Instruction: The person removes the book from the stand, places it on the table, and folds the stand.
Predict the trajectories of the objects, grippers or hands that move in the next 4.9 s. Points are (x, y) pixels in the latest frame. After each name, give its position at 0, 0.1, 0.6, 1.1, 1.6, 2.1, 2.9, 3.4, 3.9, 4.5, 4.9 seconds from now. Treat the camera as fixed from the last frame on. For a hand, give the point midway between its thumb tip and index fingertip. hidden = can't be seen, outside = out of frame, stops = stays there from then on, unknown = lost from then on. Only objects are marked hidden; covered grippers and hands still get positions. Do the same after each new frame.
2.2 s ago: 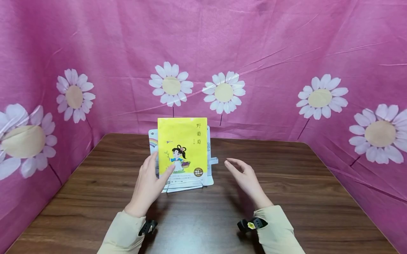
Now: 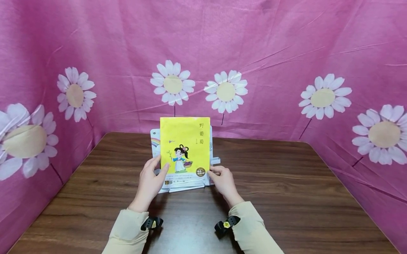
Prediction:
yellow book: (185, 152) (185, 152) (185, 150) (184, 149) (186, 149) (191, 149) (194, 146) (195, 143) (196, 143) (199, 147) (203, 151)
left hand: (166, 161) (166, 161) (164, 160) (163, 159) (165, 157) (168, 157) (172, 155) (173, 155) (174, 156) (178, 158) (181, 160)
right hand: (212, 172) (212, 172) (212, 170) (212, 168) (213, 166) (215, 167) (221, 161) (224, 158) (226, 159) (229, 159) (232, 159)

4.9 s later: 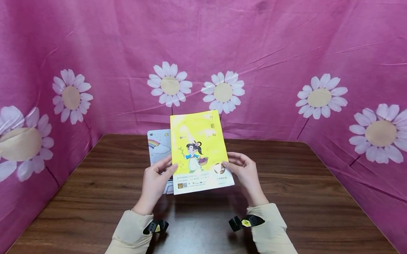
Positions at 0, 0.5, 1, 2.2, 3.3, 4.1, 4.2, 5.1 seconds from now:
yellow book: (200, 152) (208, 154) (221, 158) (248, 160) (264, 168) (270, 177) (270, 178) (268, 182)
left hand: (178, 161) (186, 161) (198, 163) (230, 164) (252, 173) (260, 179) (259, 180) (257, 185)
right hand: (229, 160) (239, 159) (250, 159) (277, 160) (291, 171) (300, 180) (300, 181) (297, 185)

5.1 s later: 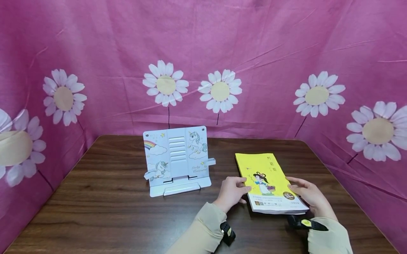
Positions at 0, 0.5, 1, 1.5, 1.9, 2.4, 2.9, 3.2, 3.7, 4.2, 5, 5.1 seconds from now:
left hand: (255, 185) (254, 188) (253, 189) (247, 182) (238, 171) (222, 163) (205, 160) (196, 158) (182, 156) (167, 152) (148, 147) (147, 148)
right hand: (295, 184) (294, 184) (296, 182) (304, 167) (309, 161) (297, 157) (287, 156) (282, 156) (273, 157) (262, 160) (244, 164) (242, 163)

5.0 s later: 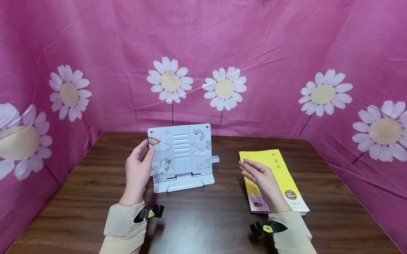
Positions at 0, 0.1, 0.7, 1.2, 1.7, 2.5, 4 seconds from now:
right hand: (248, 162) (246, 162) (231, 158) (225, 161) (224, 160) (221, 162) (219, 164)

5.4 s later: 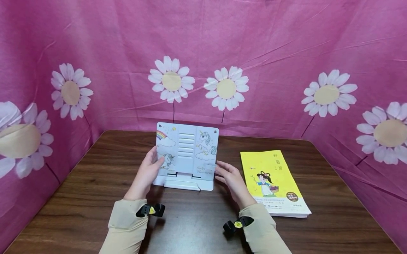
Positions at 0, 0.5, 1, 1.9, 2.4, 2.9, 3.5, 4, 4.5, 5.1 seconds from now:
white unicorn book stand: (186, 156) (190, 157) (190, 158) (190, 158) (190, 158) (191, 158) (193, 158) (195, 159) stops
left hand: (161, 152) (165, 151) (165, 151) (158, 152) (159, 151) (160, 149) (163, 146) (165, 143) unknown
right hand: (220, 165) (222, 165) (221, 166) (223, 164) (222, 164) (222, 166) (222, 170) (221, 176) (220, 182) (220, 183)

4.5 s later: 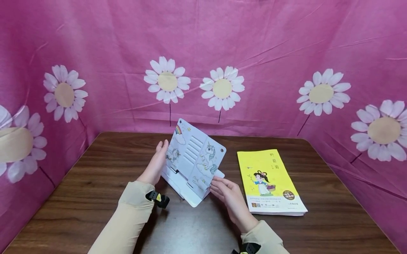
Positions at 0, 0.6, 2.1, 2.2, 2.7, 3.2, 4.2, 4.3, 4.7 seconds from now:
right hand: (217, 182) (218, 183) (213, 186) (212, 187) (207, 191) (202, 194) (204, 190) (207, 187) (218, 178)

